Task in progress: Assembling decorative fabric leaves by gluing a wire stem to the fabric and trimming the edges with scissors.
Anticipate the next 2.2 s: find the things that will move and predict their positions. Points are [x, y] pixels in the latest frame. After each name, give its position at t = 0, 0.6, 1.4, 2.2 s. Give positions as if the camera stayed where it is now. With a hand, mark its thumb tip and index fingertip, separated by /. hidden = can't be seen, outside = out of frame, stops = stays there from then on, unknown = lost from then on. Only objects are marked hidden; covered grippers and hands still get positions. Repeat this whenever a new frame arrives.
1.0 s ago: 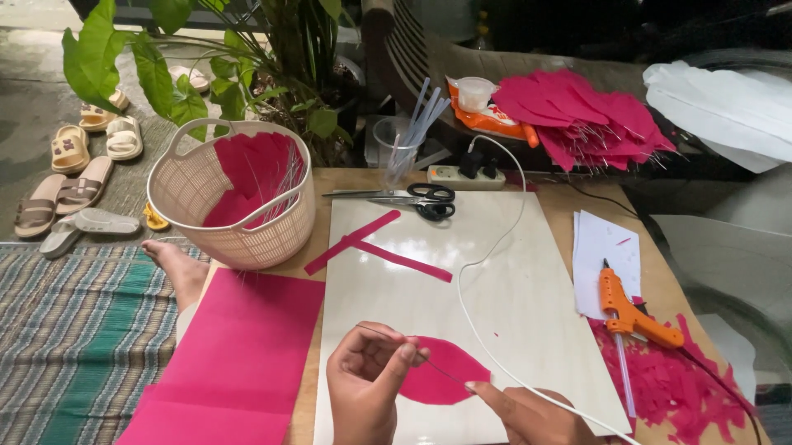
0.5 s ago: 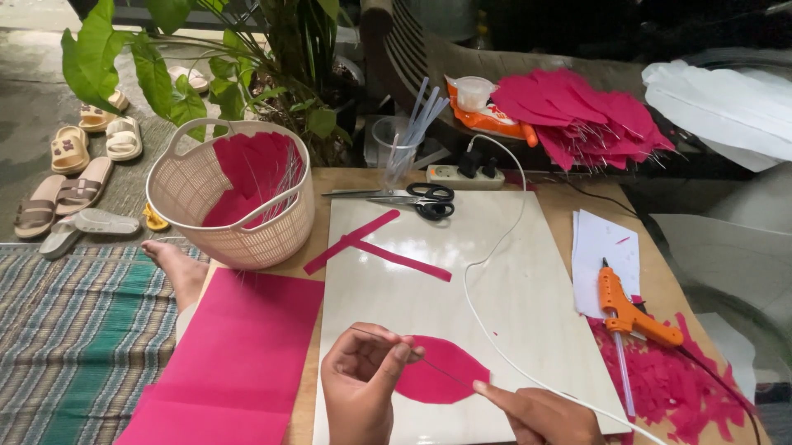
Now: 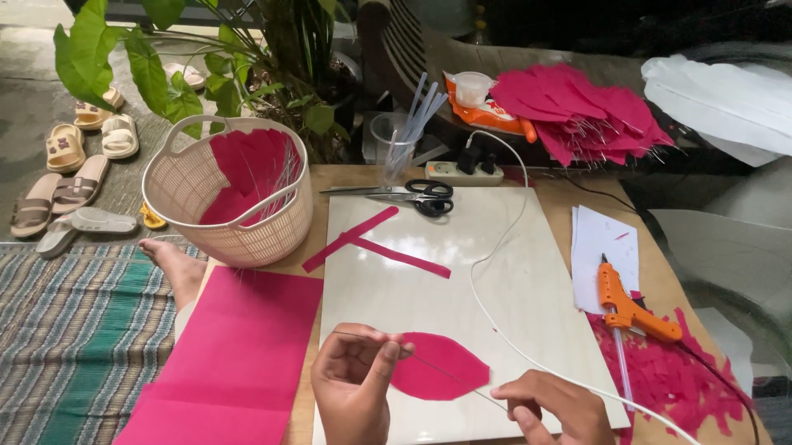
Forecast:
thin metal wire stem: [423, 362] [419, 362] [443, 373] [446, 373]
left hand: [398, 345]/[383, 339] [392, 344]/[377, 338] [458, 377]/[441, 372] [446, 371]/[445, 374]
right hand: [515, 407]/[496, 401] [516, 434]/[513, 434] [488, 413]/[478, 391] [499, 418]/[483, 404]

